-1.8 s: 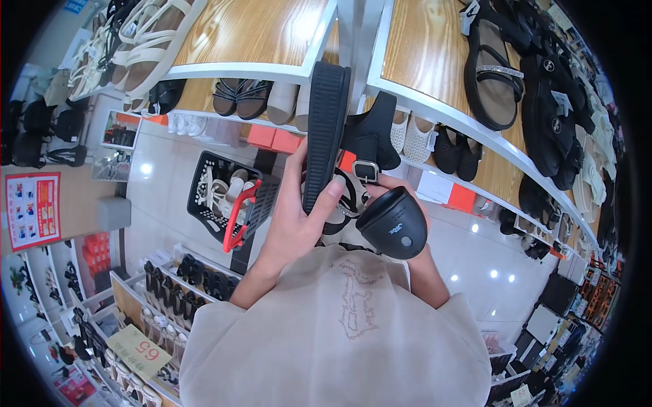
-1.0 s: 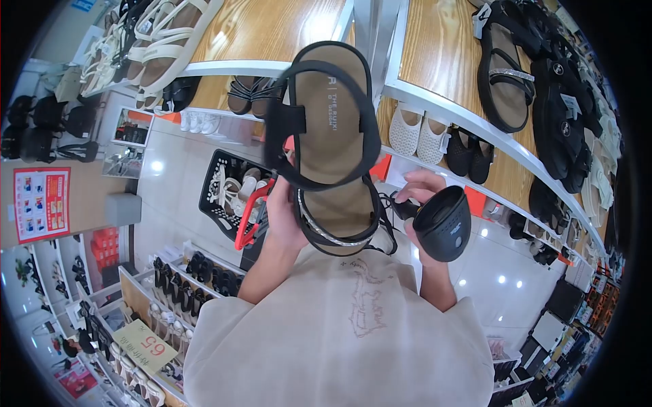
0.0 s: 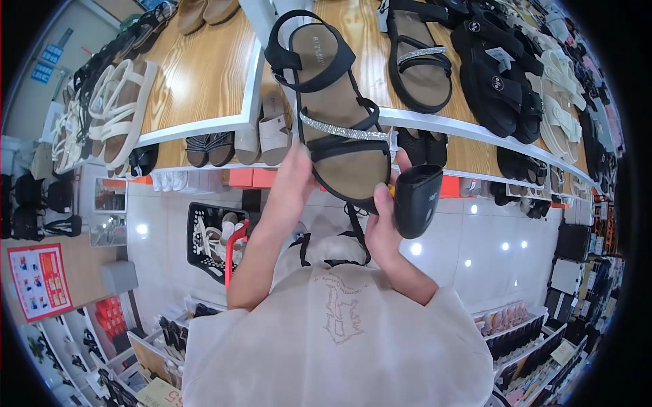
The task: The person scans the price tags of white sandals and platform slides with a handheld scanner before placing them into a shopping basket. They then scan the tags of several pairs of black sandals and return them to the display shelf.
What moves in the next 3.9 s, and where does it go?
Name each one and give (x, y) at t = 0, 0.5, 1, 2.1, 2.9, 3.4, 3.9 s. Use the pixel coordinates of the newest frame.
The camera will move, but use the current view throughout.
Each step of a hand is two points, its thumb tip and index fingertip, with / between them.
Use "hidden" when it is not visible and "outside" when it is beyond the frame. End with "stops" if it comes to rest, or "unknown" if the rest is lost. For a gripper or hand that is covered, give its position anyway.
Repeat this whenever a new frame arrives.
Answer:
black sandal with rhinestone strap: (334, 112) (344, 56) (332, 111) stops
black sandal with rhinestone strap and price tag: (419, 53) (419, 53) (423, 55) (439, 174) (359, 225) (340, 231) (329, 249)
black handheld barcode scanner: (417, 200) (423, 180) (457, 209) (472, 275) (420, 298) (388, 286) (394, 302)
left hand: (298, 143)/(324, 131) (308, 112)/(327, 146) (422, 69)/(424, 42) (410, 159)/(420, 149) (357, 233)/(352, 208) (324, 228)/(332, 216) (292, 238)/(339, 229)
right hand: (372, 187)/(398, 155) (386, 173)/(406, 137) (422, 212)/(436, 175) (440, 276)/(446, 246) (395, 286)/(403, 266) (358, 270)/(367, 238) (361, 298)/(371, 272)

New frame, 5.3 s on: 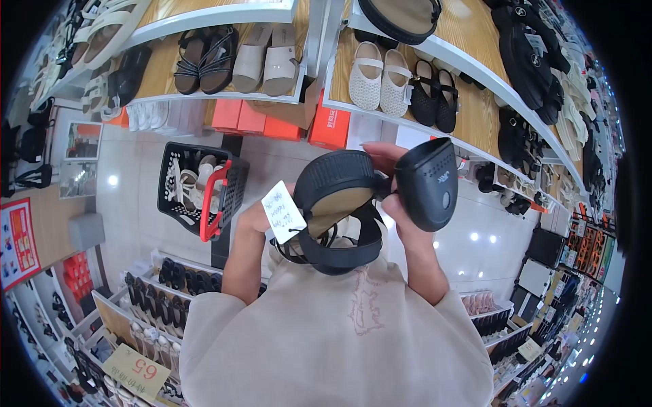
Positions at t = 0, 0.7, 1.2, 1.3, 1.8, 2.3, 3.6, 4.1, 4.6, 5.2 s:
black sandal with rhinestone strap and price tag: (336, 203) (343, 194) (332, 183) (332, 183) (331, 186) (336, 204) (339, 199) (327, 190) (308, 169) (337, 177)
black handheld barcode scanner: (427, 184) (420, 163) (408, 169) (408, 169) (404, 167) (409, 182) (411, 197) (418, 186) (423, 190) (444, 199)
left hand: (294, 208)/(306, 184) (325, 225)/(332, 163) (332, 221)/(317, 148) (333, 221)/(318, 150) (320, 204)/(328, 154) (285, 192)/(336, 180) (350, 212)/(334, 165) (337, 203)/(314, 151) (249, 181)/(239, 137) (308, 194)/(286, 138)
right hand: (371, 197)/(375, 152) (374, 170)/(377, 140) (356, 182)/(371, 136) (353, 182)/(369, 141) (355, 179)/(359, 142) (351, 201)/(364, 162) (355, 203)/(374, 161) (362, 187)/(373, 146) (390, 198)/(401, 160) (408, 194)/(427, 162)

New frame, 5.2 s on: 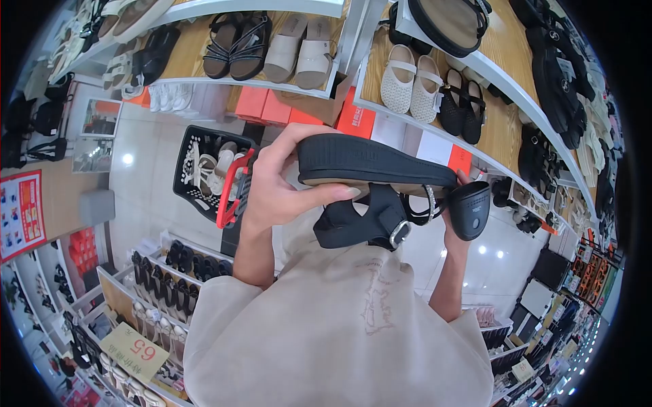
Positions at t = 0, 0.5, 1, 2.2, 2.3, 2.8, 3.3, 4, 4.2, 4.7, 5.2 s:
black sandal with rhinestone strap and price tag: (372, 178) (356, 163) (364, 177) (378, 186) (375, 190) (399, 203) (395, 212) (415, 236) (416, 237) (415, 245) (421, 227)
black handheld barcode scanner: (469, 211) (478, 210) (488, 218) (440, 191) (435, 197) (457, 216) (458, 226) (476, 253) (475, 254) (472, 259) (492, 243)
left hand: (348, 193)/(333, 133) (271, 150)/(270, 118) (280, 179)/(269, 134) (319, 146)/(317, 123) (368, 179)/(361, 137) (399, 215)/(401, 185) (393, 225)/(393, 193) (425, 256)/(445, 230) (426, 257)/(445, 231) (425, 260)/(441, 240) (425, 244)/(431, 201)
right hand: (434, 201)/(456, 172) (442, 208)/(460, 180) (450, 201)/(473, 179) (422, 202)/(429, 188) (416, 207)/(420, 195) (410, 220)/(430, 188) (408, 227)/(424, 201) (421, 253)/(447, 226) (421, 252)/(448, 226) (422, 254)/(445, 232) (438, 234)/(453, 212)

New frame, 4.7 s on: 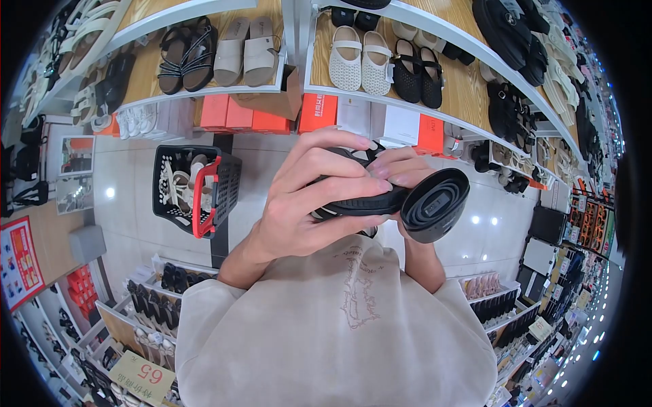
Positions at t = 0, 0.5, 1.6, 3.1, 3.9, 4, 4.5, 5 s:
black sandal with rhinestone strap and price tag: (359, 200) (365, 182) (308, 99) (274, 100) (274, 90) (261, 89) (243, 102) (248, 97)
black handheld barcode scanner: (434, 206) (456, 185) (430, 135) (354, 175) (367, 170) (381, 166) (378, 146) (392, 181)
left hand: (376, 217)/(382, 186) (374, 200)/(367, 151) (232, 112)/(262, 88) (278, 90)/(308, 94) (321, 96)/(315, 85) (300, 89)/(298, 78) (291, 100)/(278, 83) (294, 104)/(273, 81)
right hand: (374, 212)/(392, 181) (389, 186)/(399, 159) (399, 135)/(407, 111) (364, 155)/(359, 133) (355, 176)/(354, 128) (364, 185)/(365, 139) (355, 192)/(371, 151) (389, 206)/(396, 189)

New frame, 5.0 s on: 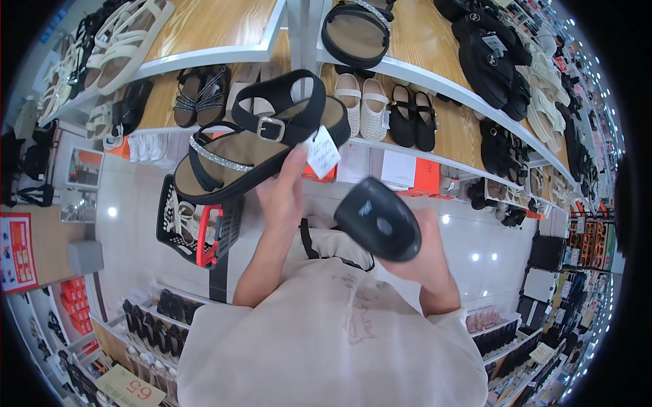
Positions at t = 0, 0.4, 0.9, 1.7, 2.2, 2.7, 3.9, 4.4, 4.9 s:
black sandal with rhinestone strap: (358, 25) (358, 25) (358, 25) (367, 69) (364, 101) (343, 127) (303, 158) (332, 193) (282, 243)
black sandal with rhinestone strap and price tag: (261, 144) (313, 165) (366, 151) (452, 164) (466, 160) (458, 149) (407, 221) (388, 240) (358, 289)
black handheld barcode scanner: (378, 220) (434, 202) (451, 211) (484, 242) (492, 235) (489, 225) (463, 264) (444, 284) (431, 314)
left hand: (298, 153)/(282, 132) (333, 214)/(333, 160) (377, 155)/(369, 147) (382, 112)/(392, 121) (349, 154)/(364, 120) (280, 200)/(340, 170) (294, 263)/(227, 200) (297, 288)/(263, 258) (258, 336)/(239, 301)
right hand: (375, 241)/(381, 226) (402, 213)/(409, 177) (427, 217)/(423, 201) (473, 234)/(453, 219) (477, 230)/(467, 215) (471, 223)/(460, 205) (432, 258)/(452, 230) (423, 298)/(426, 276) (410, 335)/(411, 305)

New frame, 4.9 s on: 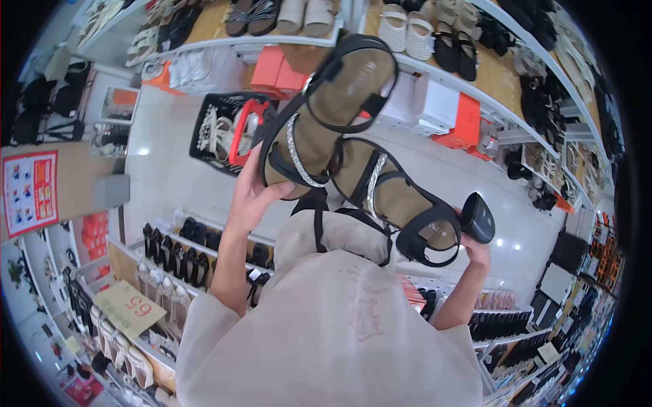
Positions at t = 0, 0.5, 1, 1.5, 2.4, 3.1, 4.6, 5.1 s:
black sandal with rhinestone strap: (326, 117) (255, 202) (191, 181) (163, 154) (173, 126) (203, 118) (208, 127) (208, 127)
black sandal with rhinestone strap and price tag: (395, 201) (313, 253) (252, 238) (225, 199) (213, 151) (221, 132) stops
black handheld barcode scanner: (477, 218) (370, 205) (263, 180) (209, 119) (200, 124) (202, 161) (211, 186) (257, 203)
left hand: (289, 182)/(276, 139) (202, 205)/(219, 193) (162, 193)/(181, 189) (144, 191)/(156, 180) (165, 148)/(170, 149) (201, 140)/(205, 141) (207, 141)/(213, 130) (251, 138)/(251, 142)
right hand: (455, 238)/(455, 207) (352, 237)/(349, 195) (244, 201)/(256, 183) (197, 134)/(203, 123) (190, 128)/(196, 130) (192, 162)/(201, 165) (201, 186)/(208, 186) (246, 204)/(249, 202)

